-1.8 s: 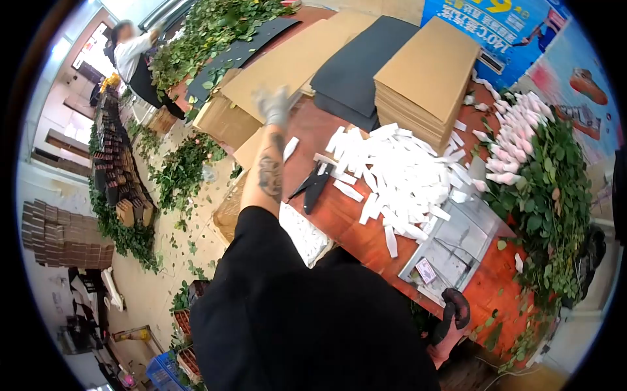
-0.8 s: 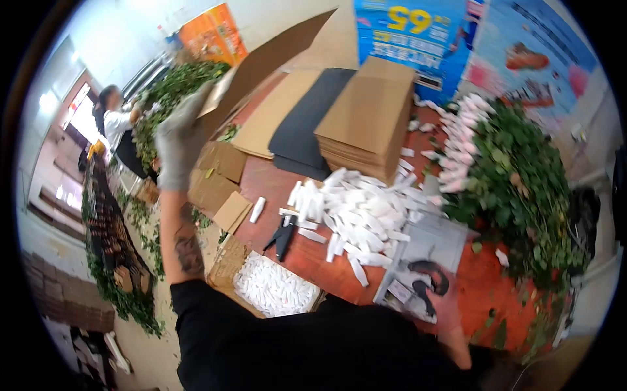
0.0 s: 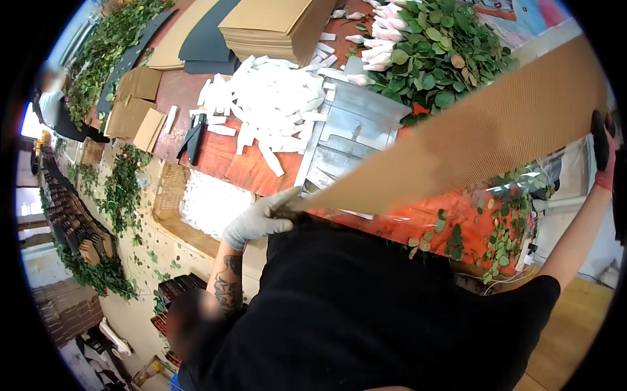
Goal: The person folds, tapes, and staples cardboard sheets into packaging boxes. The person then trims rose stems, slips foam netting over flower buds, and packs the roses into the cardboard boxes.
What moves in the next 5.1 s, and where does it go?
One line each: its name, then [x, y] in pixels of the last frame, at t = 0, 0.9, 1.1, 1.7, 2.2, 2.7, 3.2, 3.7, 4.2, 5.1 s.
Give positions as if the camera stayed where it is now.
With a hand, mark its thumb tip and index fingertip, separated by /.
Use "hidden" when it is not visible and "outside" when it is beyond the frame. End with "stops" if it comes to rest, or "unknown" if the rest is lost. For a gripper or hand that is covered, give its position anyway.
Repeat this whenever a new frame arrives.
large brown corrugated cardboard sheet: [465, 142] [379, 110] [386, 126] [370, 133] [373, 121] [382, 133] [355, 80] [358, 128] [352, 137] [353, 139]
small brown cardboard insert: [150, 130] [150, 130] [150, 130] [150, 130] [152, 123] [162, 132] [417, 42] [367, 133] [351, 137] [370, 147]
left hand: [291, 226]/[301, 198] [337, 137]/[341, 138] [313, 144]/[319, 119] [295, 103]/[301, 97] [156, 135]/[139, 128] [140, 131]/[140, 133] [328, 69]/[336, 40] [310, 139]/[320, 133] [311, 161]/[319, 152] [311, 155]/[320, 150]
right hand: [596, 112]/[595, 102] [384, 123]/[368, 116] [362, 149]/[351, 132] [339, 144]/[326, 133] [337, 140]/[324, 133] [349, 141]/[343, 129] [426, 60]/[422, 43] [373, 124]/[375, 130] [357, 132]/[351, 133] [353, 130]/[359, 134]

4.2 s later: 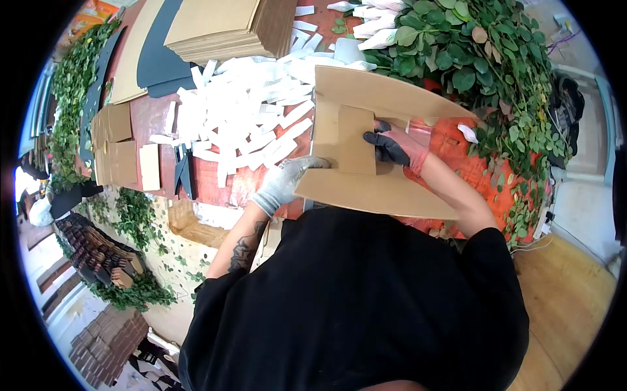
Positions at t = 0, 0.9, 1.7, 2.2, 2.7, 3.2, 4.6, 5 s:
small brown cardboard insert: [358, 141] [382, 144] [350, 138] [346, 139] [341, 137] stops
right hand: [364, 138]/[357, 136] [358, 129]/[365, 129] [352, 159]/[335, 135] [354, 163]/[340, 139] [347, 164]/[329, 140] [353, 166]/[333, 141] [360, 167]/[345, 145] [356, 166]/[341, 144]

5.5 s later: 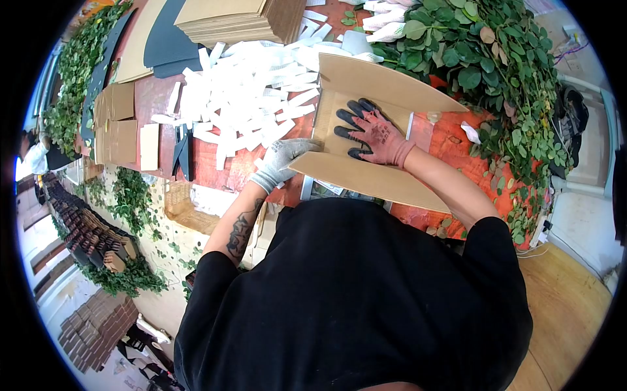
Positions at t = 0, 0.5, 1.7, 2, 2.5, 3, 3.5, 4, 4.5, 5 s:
large brown corrugated cardboard sheet: [362, 127] [364, 127] [373, 137] stops
bunch of pink roses with foam-netted buds: hidden hidden outside [467, 19] outside outside [557, 25] [567, 64] hidden hidden
left hand: [309, 159]/[317, 150] [309, 160]/[316, 150] [410, 25]/[416, 26] [447, 53]/[448, 51] [415, 43]/[416, 42] [392, 30]/[398, 30] unknown
right hand: [358, 154]/[344, 132] [359, 156]/[344, 134] [487, 9]/outside [459, 28]/[462, 14] outside outside unknown

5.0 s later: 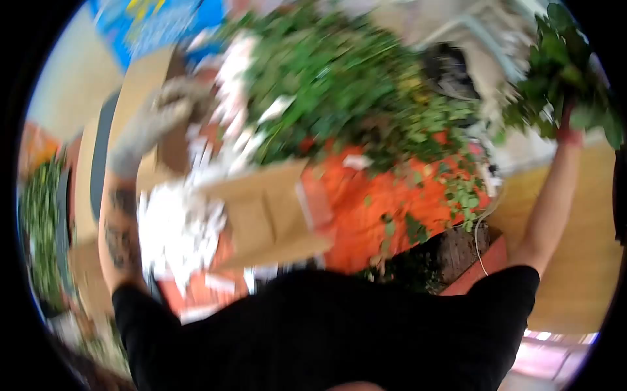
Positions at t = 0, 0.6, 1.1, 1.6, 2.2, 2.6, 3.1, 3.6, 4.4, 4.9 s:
bunch of pink roses with foam-netted buds: [563, 78] [285, 214] [294, 207] [291, 210] [289, 213] [279, 214] [280, 214] [276, 213] stops
left hand: [185, 109]/[206, 94] [197, 240]/[205, 228] [253, 238]/[251, 204] [255, 242]/[251, 205] [242, 228]/[240, 211] [241, 211]/[238, 206] [251, 243]/[248, 224] [238, 230]/[239, 220] [241, 245]/[239, 238] [241, 242]/[240, 239]
right hand: [534, 93]/[535, 72] [294, 220]/[279, 193] [301, 204]/[289, 194] [308, 191]/[299, 183] [331, 201]/[315, 187] [280, 221]/[266, 203] [268, 215]/[259, 204] [261, 217]/[254, 215] [270, 234]/[261, 229] [271, 229]/[265, 227]

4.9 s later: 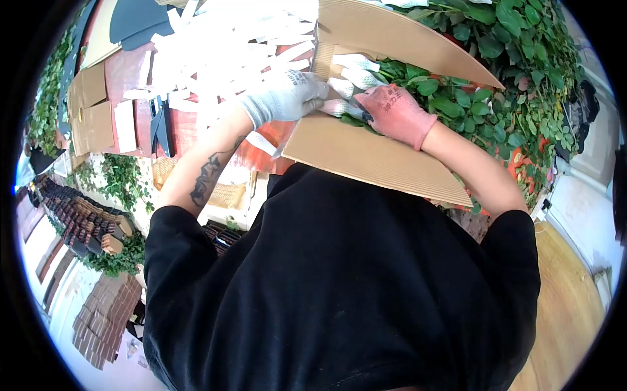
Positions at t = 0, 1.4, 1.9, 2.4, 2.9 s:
left hand: [322, 105]/[320, 99] [340, 92]/[341, 81] [332, 86]/[331, 83] [319, 110]/[318, 101] [321, 107]/[315, 103]
right hand: [371, 109]/[363, 102] [373, 101]/[357, 91] [384, 116]/[379, 107] [368, 115]/[364, 105] [371, 116]/[363, 103]

